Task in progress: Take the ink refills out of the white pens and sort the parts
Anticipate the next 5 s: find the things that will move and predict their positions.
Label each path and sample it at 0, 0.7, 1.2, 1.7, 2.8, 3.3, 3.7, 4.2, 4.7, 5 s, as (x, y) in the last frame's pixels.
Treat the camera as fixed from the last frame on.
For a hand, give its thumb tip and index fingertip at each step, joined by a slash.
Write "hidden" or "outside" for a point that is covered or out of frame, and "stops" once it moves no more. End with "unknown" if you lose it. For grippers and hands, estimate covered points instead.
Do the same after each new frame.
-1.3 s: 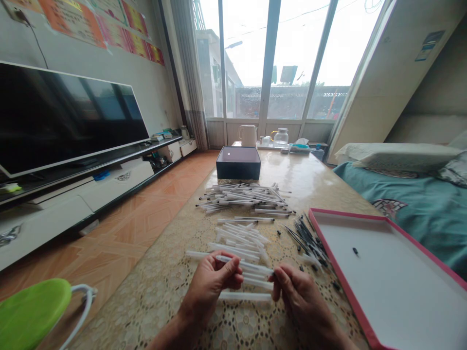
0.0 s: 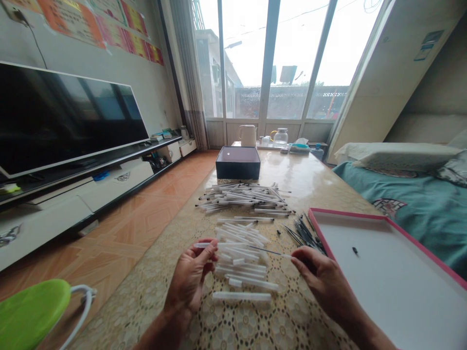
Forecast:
white pen barrel: (221, 246) (256, 295) stops
white pen barrel: (254, 219) (254, 219) (251, 218) (256, 253) (265, 305) (274, 272) (250, 280) (246, 264) stops
left hand: (221, 244)/(216, 244) (249, 299)/(254, 284) (251, 289)/(252, 284) (244, 274)/(248, 251) (252, 291)/(242, 320) (240, 265)/(243, 242) (262, 285)/(264, 279) (242, 260)/(243, 262) stops
right hand: (293, 259)/(291, 266) (284, 255)/(283, 257) (263, 218)/(258, 220) (274, 266)/(275, 274) (280, 309)/(294, 317) (280, 281)/(285, 292) (263, 292)/(262, 306) (277, 268)/(280, 292) (276, 274)/(273, 280) (275, 273)/(277, 288)

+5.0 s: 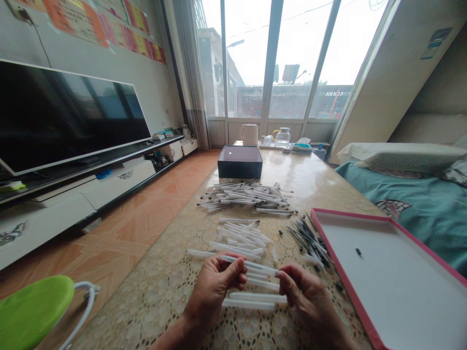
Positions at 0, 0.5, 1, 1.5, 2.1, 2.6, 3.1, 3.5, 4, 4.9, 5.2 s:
white pen barrel: (250, 263) (250, 264) (251, 266) (250, 265) (250, 265) (249, 265) (229, 249) (245, 263) (255, 275) stops
white pen barrel: (239, 221) (239, 221) (239, 221) (239, 221) (239, 221) (239, 221) (239, 221) (239, 221) (239, 221) (249, 225) (267, 290)
thin ink refill: hidden hidden hidden hidden hidden hidden (266, 260) (310, 249) (277, 233) stops
left hand: (247, 260)/(246, 261) (247, 260)/(245, 262) (246, 261)/(245, 264) (247, 261)/(244, 264) (247, 261)/(244, 263) (245, 259)/(243, 262) (227, 246)/(226, 246) (244, 260)/(243, 256) (242, 265)/(241, 250) (234, 255)/(236, 245) (263, 296)/(266, 284)
right hand: (278, 273)/(279, 289) (278, 274)/(275, 282) (281, 272)/(281, 289) (279, 275)/(277, 282) (281, 272)/(279, 290) (279, 274)/(275, 278) (287, 272)/(286, 279) (315, 257)/(317, 260) (278, 265)/(278, 273) (266, 234)/(263, 235) (277, 298)/(280, 308)

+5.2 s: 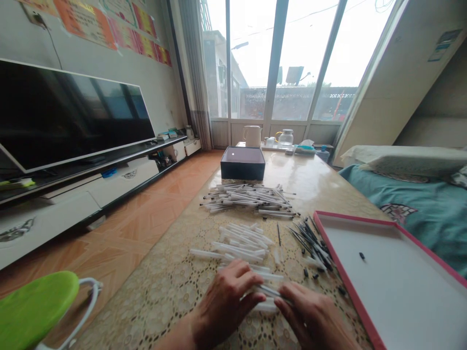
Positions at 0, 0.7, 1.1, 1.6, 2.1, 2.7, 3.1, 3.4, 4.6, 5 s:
white pen barrel: (269, 291) (272, 303) (272, 299) (278, 268) (278, 267) (247, 285) (246, 277) stops
left hand: (265, 297)/(267, 285) (264, 299)/(251, 319) (251, 276)/(233, 303) (241, 262)/(243, 252) unknown
right hand: (278, 300)/(281, 310) (278, 317)/(291, 323) (296, 304)/(310, 315) (288, 282)/(287, 291) (286, 281)/(286, 296) (259, 291)/(257, 301) (275, 279)/(278, 300) (273, 281)/(275, 300) (272, 281)/(273, 297) (271, 283)/(271, 295)

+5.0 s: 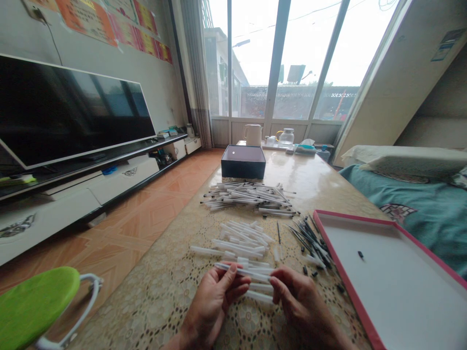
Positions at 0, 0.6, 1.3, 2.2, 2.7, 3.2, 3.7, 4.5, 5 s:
white pen barrel: (244, 272) (245, 272) (245, 272) (245, 271) (245, 271) (239, 265) (238, 263) (255, 288) (306, 337)
thin ink refill: hidden hidden hidden hidden hidden (275, 270) (274, 270) (302, 244) hidden
left hand: (238, 266)/(238, 267) (239, 266)/(237, 267) (239, 266)/(238, 267) (239, 265)/(238, 266) (237, 266)/(236, 267) (232, 263)/(232, 261) (234, 261)/(229, 258) (239, 280)/(246, 273) (282, 343)/(280, 344)
right hand: (271, 280)/(271, 292) (271, 280)/(270, 289) (271, 280)/(271, 290) (272, 277)/(271, 295) (270, 281)/(270, 289) (281, 273)/(278, 272) (283, 274)/(284, 283) (308, 248)/(307, 254) (281, 216)/(280, 214)

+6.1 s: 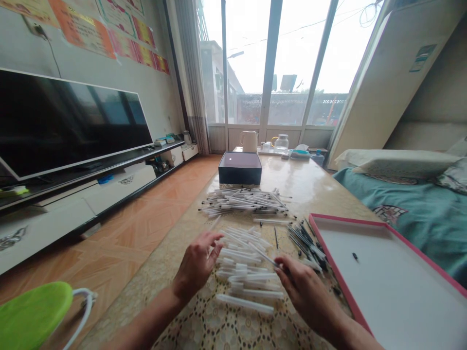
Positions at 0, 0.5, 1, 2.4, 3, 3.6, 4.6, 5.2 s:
white pen barrel: (265, 256) (263, 311) (264, 315) (249, 290) (250, 284) stops
left hand: (224, 246)/(229, 239) (255, 314)/(247, 317) (260, 321)/(245, 321) (252, 287)/(251, 288) (244, 279)/(243, 282) stops
right hand: (278, 271)/(275, 275) (273, 317)/(282, 340) unknown

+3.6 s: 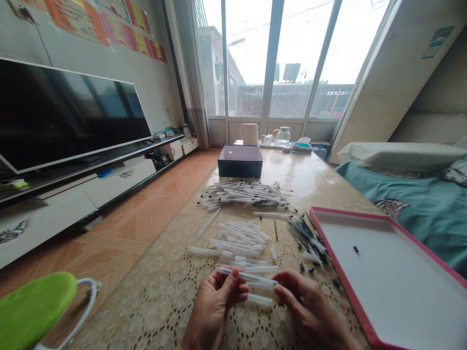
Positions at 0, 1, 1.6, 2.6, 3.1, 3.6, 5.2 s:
white pen barrel: (271, 214) (271, 214) (271, 214) (271, 214) (271, 214) (271, 214) (264, 315)
thin ink refill: hidden hidden hidden hidden (280, 284) (321, 239) hidden
left hand: (242, 272)/(240, 273) (242, 271)/(239, 272) (241, 272)/(238, 272) (240, 270)/(239, 270) (236, 269)/(231, 267) (239, 273)/(235, 265) (266, 321)/(261, 319)
right hand: (276, 286)/(276, 296) (277, 285)/(275, 295) (277, 284)/(274, 290) (274, 281)/(277, 289) (297, 289)/(305, 299) (331, 245)/(340, 256) (273, 319)/(279, 325)

